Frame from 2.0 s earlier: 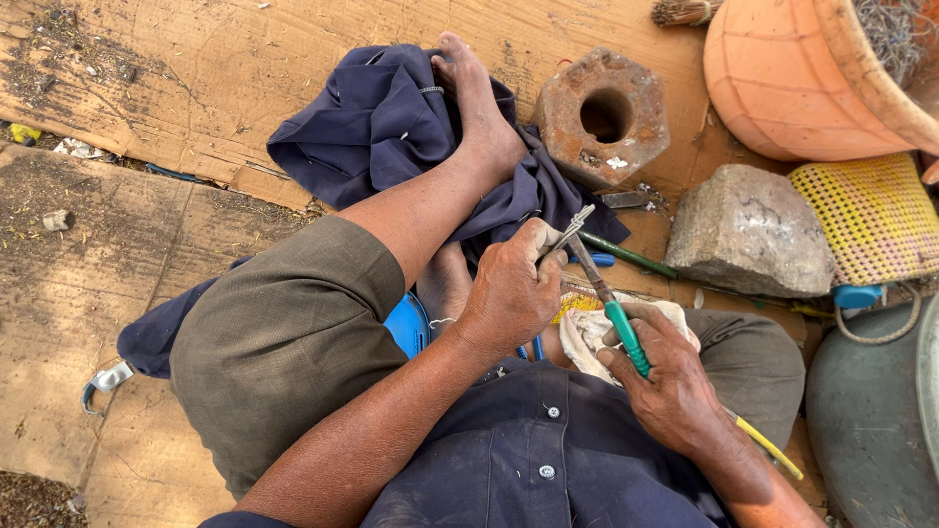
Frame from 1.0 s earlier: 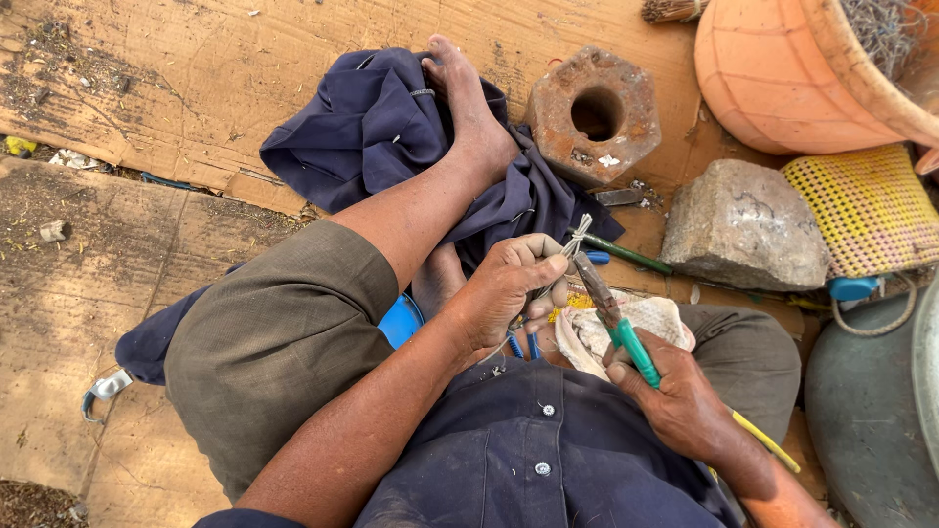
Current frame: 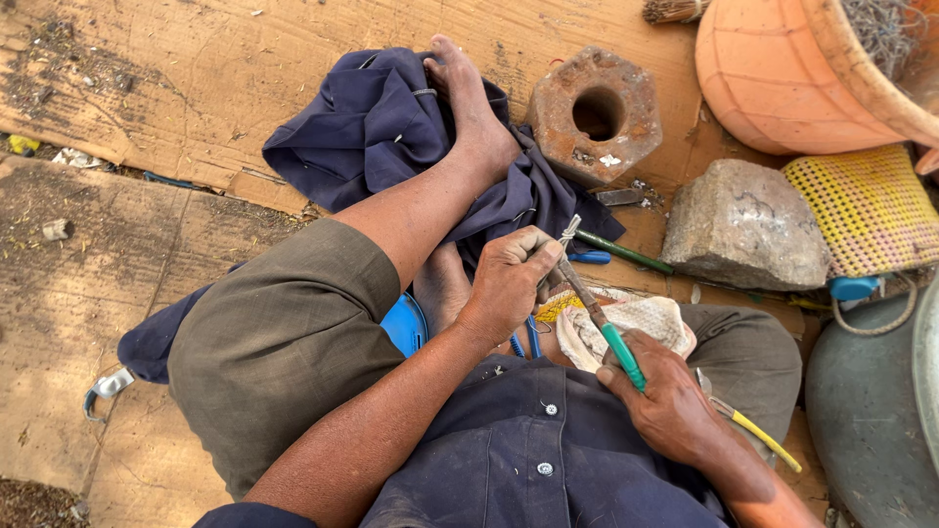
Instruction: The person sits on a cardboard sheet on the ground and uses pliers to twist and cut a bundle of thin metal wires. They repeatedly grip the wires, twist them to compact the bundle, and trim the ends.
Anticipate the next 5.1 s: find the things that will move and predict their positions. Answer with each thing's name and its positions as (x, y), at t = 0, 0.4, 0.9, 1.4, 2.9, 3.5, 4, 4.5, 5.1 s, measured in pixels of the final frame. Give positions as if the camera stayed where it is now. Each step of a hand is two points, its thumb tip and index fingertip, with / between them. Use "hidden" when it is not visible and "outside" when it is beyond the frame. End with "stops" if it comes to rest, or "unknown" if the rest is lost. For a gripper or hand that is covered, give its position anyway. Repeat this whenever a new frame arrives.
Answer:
bundle of thin metal wires: (565, 241) (568, 241) (562, 242) (565, 241) (547, 228) (526, 203) (542, 238) (545, 230) (491, 209)
green-handled pliers: (605, 324) (605, 323) (598, 327) (609, 333) (592, 323) (643, 313) (909, 129) (616, 265) (592, 268)
left hand: (555, 246)/(561, 263) (559, 250)/(561, 264) (555, 245)/(559, 255) (562, 246)/(570, 250) (543, 229)/(554, 235) (523, 201)/(538, 207) (549, 240)/(555, 243) (546, 229)/(563, 231) (496, 209)/(509, 202)
right hand: (604, 370)/(611, 355) (604, 365)/(614, 360) (601, 375)/(599, 390) (630, 378)/(620, 400) (621, 353)/(584, 367) (630, 352)/(621, 361) (874, 137)/(870, 147) (601, 282)/(605, 300) (583, 296)/(593, 309)

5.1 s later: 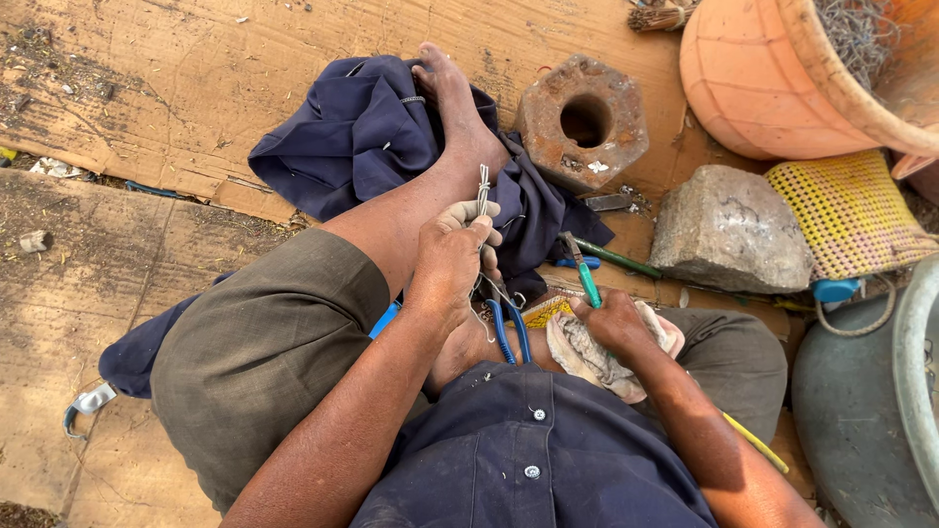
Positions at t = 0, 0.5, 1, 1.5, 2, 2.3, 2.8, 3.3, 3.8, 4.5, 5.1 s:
bundle of thin metal wires: (481, 217) (497, 226) (514, 228) (515, 227) (521, 251) (529, 257) (544, 258) (552, 260) (568, 273) (579, 273) (584, 282)
green-handled pliers: (584, 273) (580, 277) (538, 303) stops
yellow-handled wire cutters: (750, 439) (750, 439) (750, 439) (750, 439) (750, 439) (711, 421) (725, 439) (672, 409) (633, 353) (605, 311) (598, 313)
left hand: (487, 217)/(499, 210) (505, 223)/(517, 219) (522, 226)/(532, 225) (519, 222)/(527, 217) (522, 234)/(540, 232) (530, 244)/(550, 244) (546, 253)/(571, 238) (548, 264)/(579, 255) (561, 286)/(586, 276) (569, 289)/(588, 279) (567, 298)/(590, 289)
right hand: (576, 301)/(586, 314) (562, 304)/(574, 309) (603, 298)/(630, 269) (602, 335)/(605, 303) (700, 473)/(742, 431) (698, 488)/(737, 444) (710, 490)/(718, 441) (668, 439)/(663, 416) (635, 402)/(633, 381) (607, 380)/(613, 368) (604, 378)/(609, 366)

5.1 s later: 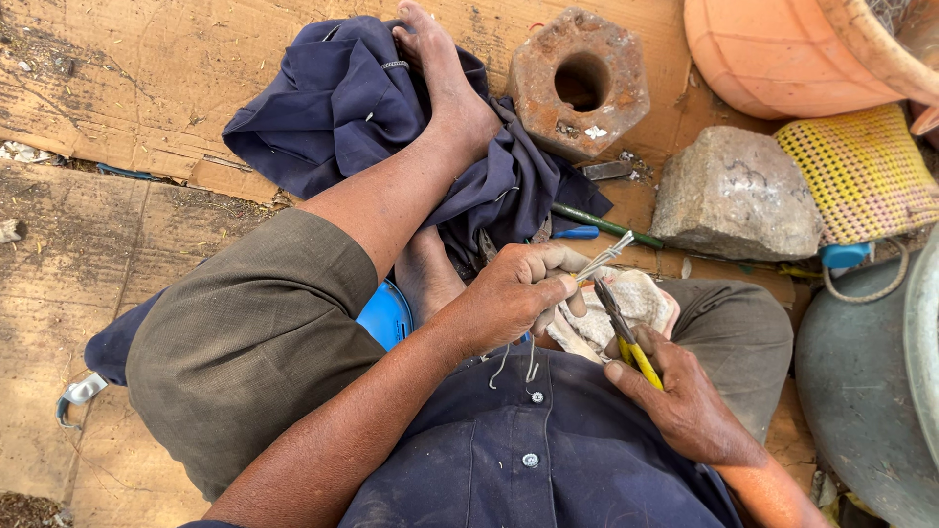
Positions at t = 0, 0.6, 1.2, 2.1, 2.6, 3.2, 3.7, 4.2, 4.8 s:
bundle of thin metal wires: (590, 268) (583, 258) (566, 251) (570, 259) (571, 260) (568, 254) (573, 257) (580, 271) (568, 250)
yellow-handled wire cutters: (624, 336) (630, 334) (617, 324) (606, 323) (605, 324) (608, 332) (711, 392) (728, 385) (728, 385)
left hand: (572, 285)/(596, 275) (569, 280)/(582, 264) (556, 267)/(561, 247) (546, 279)/(562, 261) (544, 294)/(543, 276) (549, 271)/(558, 260) (563, 280)/(574, 273) (574, 292)/(584, 286) (561, 267)/(565, 265)
right hand: (611, 367)/(615, 353) (616, 364)/(621, 346) (604, 352)/(614, 340) (594, 349)/(605, 339) (591, 350)/(607, 348) (590, 367)/(613, 363) (678, 415)/(745, 374) (584, 279)/(577, 279) (558, 341)/(557, 346)

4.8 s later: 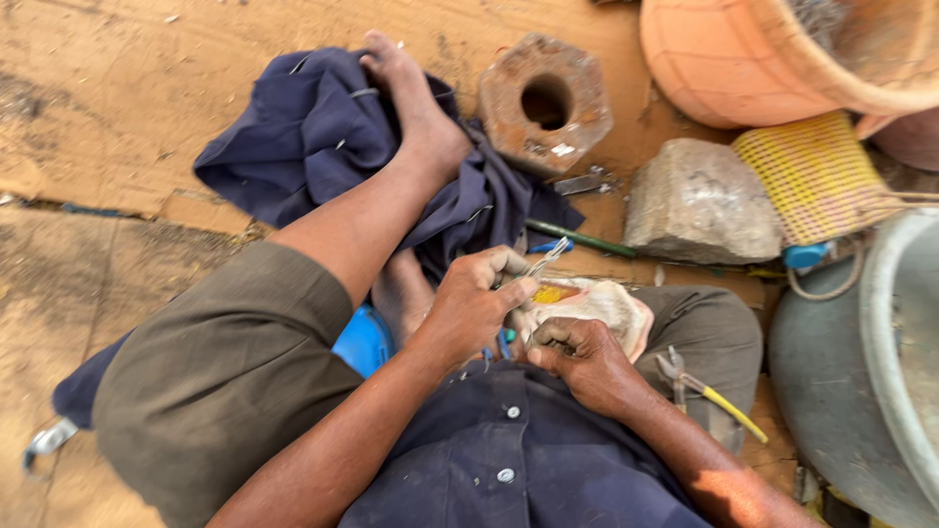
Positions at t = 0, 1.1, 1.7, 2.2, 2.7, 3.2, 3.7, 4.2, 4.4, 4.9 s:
bundle of thin metal wires: (537, 268) (532, 265) (509, 245) (491, 250) (497, 254) (500, 257) (503, 263) (500, 254) (501, 252) (530, 257)
yellow-handled wire cutters: (695, 393) (685, 397) (665, 399) (657, 414) stops
left hand: (532, 285)/(536, 283) (523, 285)/(543, 261) (505, 255)/(523, 245) (486, 236)/(499, 224) (483, 237)/(501, 224) (488, 234)/(488, 227) (491, 234)/(490, 228) (484, 235)/(488, 226) (487, 237)/(497, 226) (525, 269)/(531, 259)
right hand: (534, 357)/(534, 361) (684, 460)/(713, 414) (660, 422)/(697, 388) (506, 333)/(501, 294) (508, 325)/(493, 305) (542, 312)/(515, 315) (530, 332)/(518, 294) (534, 317)/(523, 300) (523, 327)/(518, 308) (539, 267)/(537, 262)

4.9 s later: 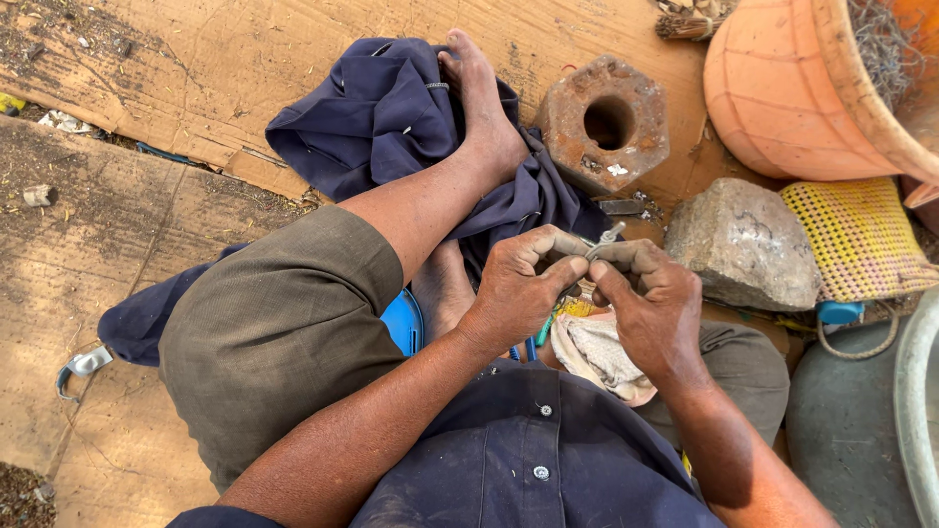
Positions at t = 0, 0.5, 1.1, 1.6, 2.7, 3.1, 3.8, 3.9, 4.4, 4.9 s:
bundle of thin metal wires: (591, 255) (575, 267) (557, 252) (534, 259) (570, 252) (573, 254) (586, 255) (589, 254) (588, 258) (601, 280)
yellow-handled wire cutters: (685, 463) (685, 463) (685, 463) (685, 463) (685, 463) (685, 463) (717, 426) (731, 441) (743, 447) (711, 363)
left hand: (584, 266)/(592, 257) (577, 256)/(580, 255) (560, 235)/(562, 237) (546, 221)/(560, 227) (577, 251)/(597, 260) (577, 256)/(600, 255) (581, 263)/(588, 257) (582, 263)/(586, 261) (580, 258)/(586, 273) (589, 277)/(591, 292)
right hand: (598, 266)/(597, 261) (588, 264)/(594, 261) (571, 291)/(579, 262) (559, 318)/(557, 311) (580, 318)/(579, 311) (653, 382)/(675, 355) (697, 476)/(725, 440) (716, 470)/(735, 443) (708, 492)/(686, 446) (638, 379)/(658, 349)

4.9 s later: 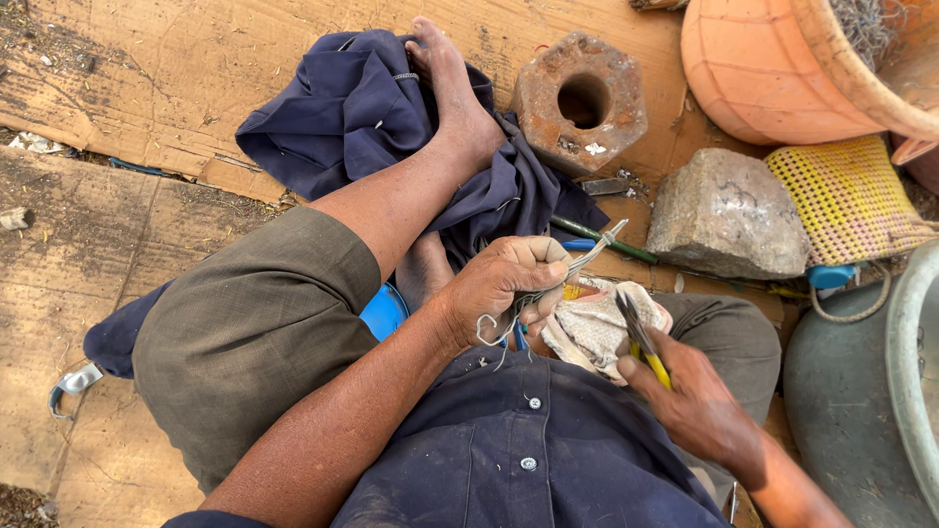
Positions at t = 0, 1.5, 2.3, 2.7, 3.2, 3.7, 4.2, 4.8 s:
yellow-handled wire cutters: (643, 342) (627, 325) (630, 317) stops
left hand: (563, 264)/(566, 278) (569, 269)/(566, 284) (575, 273)/(572, 290) (575, 272)/(570, 286) (570, 268)/(569, 282) (578, 288)/(573, 277) (575, 283)/(575, 280) (578, 294)/(571, 289)
right hand: (624, 362)/(643, 330) (604, 349)/(627, 359) (610, 344)/(625, 353) (608, 343)/(619, 350) (609, 336)/(621, 348) (607, 336)/(617, 345) (609, 341)/(619, 352) (614, 343)/(623, 357)

